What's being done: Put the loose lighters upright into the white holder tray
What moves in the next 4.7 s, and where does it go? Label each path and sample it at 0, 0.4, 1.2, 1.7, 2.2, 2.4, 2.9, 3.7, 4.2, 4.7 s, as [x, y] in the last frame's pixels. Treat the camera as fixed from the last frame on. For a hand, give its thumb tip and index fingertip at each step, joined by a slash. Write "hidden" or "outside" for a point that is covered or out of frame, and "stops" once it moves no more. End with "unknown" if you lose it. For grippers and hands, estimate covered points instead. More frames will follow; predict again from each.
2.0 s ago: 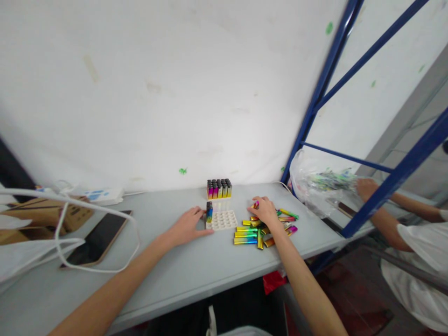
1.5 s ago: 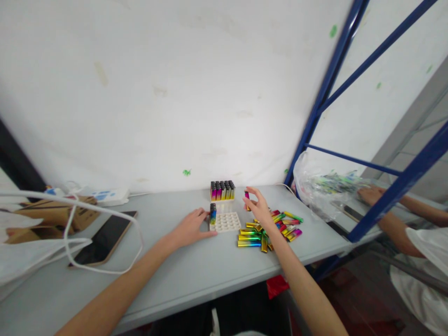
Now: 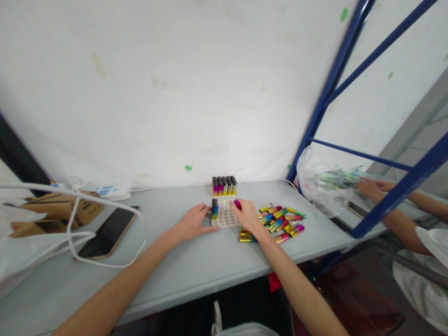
pink and gold lighter: [238, 205] [234, 202] [217, 215] stops
silver and gold lighter: [265, 207] [265, 207] [265, 207] [265, 207] [259, 203] [249, 204] [235, 203] [241, 200] [235, 202] [229, 208]
right hand: [230, 202]/[234, 212] [229, 202]/[229, 204] [216, 218]/[215, 216] [224, 208]/[229, 212] [257, 207]/[257, 200] [253, 207]/[248, 195] [231, 205]/[231, 199] [235, 198]/[243, 208] [230, 201]/[232, 207] [223, 207]/[227, 214]

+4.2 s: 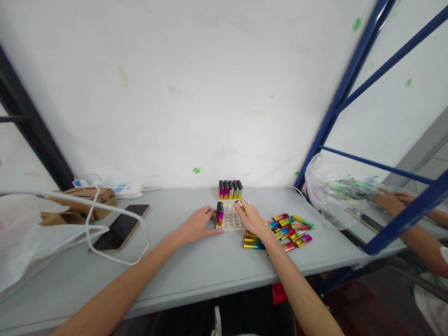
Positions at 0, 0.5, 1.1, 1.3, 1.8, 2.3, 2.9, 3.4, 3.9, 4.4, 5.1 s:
silver and gold lighter: [241, 206] [235, 212] [222, 218] [222, 222] [218, 221] stops
magenta and gold lighter: [280, 217] [280, 217] [280, 217] [280, 217] [268, 212] [257, 207] [254, 204] [256, 202] [256, 193] [266, 196] [261, 200]
right hand: [235, 205]/[237, 212] [228, 211]/[232, 219] [220, 223]/[222, 223] [220, 226]/[226, 227] [263, 224]/[261, 222] [256, 199]/[255, 194] [252, 196]/[253, 196] [247, 201]/[245, 201] [252, 193]/[252, 195] [258, 190]/[261, 203] [254, 194]/[258, 206]

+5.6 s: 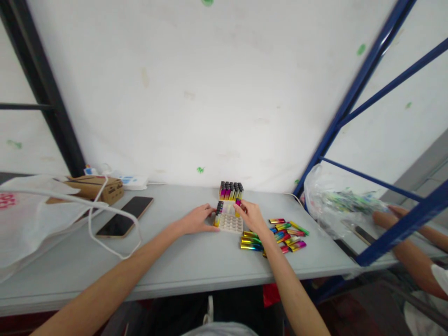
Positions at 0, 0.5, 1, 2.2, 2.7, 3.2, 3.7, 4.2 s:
magenta and gold lighter: [238, 206] [226, 208] stops
red and gold lighter: [277, 221] [277, 221] [277, 221] [257, 204] [250, 205] [245, 213] [243, 210] [229, 211]
right hand: [234, 205]/[237, 212] [225, 209]/[226, 210] [222, 215]/[222, 212] [250, 202]/[250, 202] [245, 201]/[242, 210] [246, 203]/[244, 217] [244, 201]/[237, 209] [231, 208]/[230, 211]

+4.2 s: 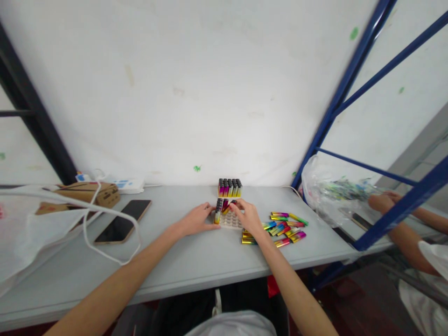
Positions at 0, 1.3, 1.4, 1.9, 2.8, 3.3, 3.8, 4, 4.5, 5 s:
magenta and gold lighter: [279, 215] [276, 213] [276, 211] [255, 197] [244, 207] [237, 207] [228, 210] [226, 212] [226, 209] [225, 208]
right hand: [230, 205]/[230, 208] [281, 214]/[281, 215] [279, 213]/[280, 213] [260, 192]/[258, 195] [243, 198]/[245, 211] [239, 197]/[233, 205] [227, 208]/[231, 212] [225, 211]/[226, 209] stops

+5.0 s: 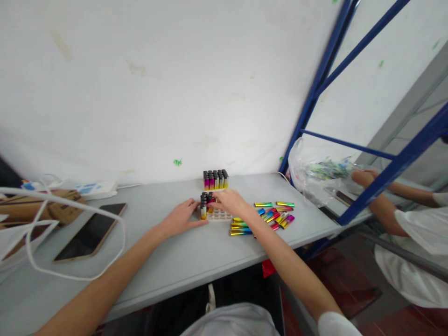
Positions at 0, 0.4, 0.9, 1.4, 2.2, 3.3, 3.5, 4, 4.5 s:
green and gold lighter: [263, 205] [258, 198] [251, 189] [230, 188] [231, 196] [213, 209] [208, 207] stops
right hand: [208, 205]/[214, 203] [240, 195]/[238, 195] [252, 193]/[254, 191] [229, 183]/[227, 182] [224, 193]/[230, 203] [208, 210]/[213, 213] [207, 217]/[213, 218] [255, 226]/[252, 207] [251, 210]/[248, 197]

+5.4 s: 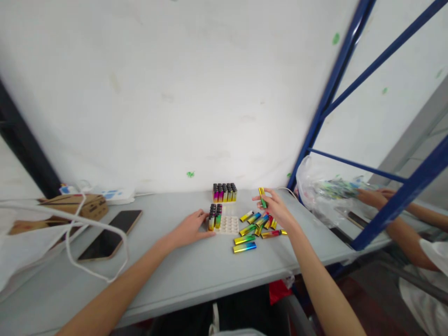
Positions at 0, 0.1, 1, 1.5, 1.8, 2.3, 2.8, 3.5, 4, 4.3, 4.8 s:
green and gold lighter: [262, 198] [251, 196] [243, 205] [238, 210] [240, 209] [227, 218] [218, 221] stops
blue and gold lighter: hidden hidden [257, 217] [257, 217] [257, 217] [257, 217] [257, 217] [255, 217] [255, 217] [251, 205] [244, 204]
right hand: [262, 195]/[259, 192] [250, 195]/[246, 191] unknown

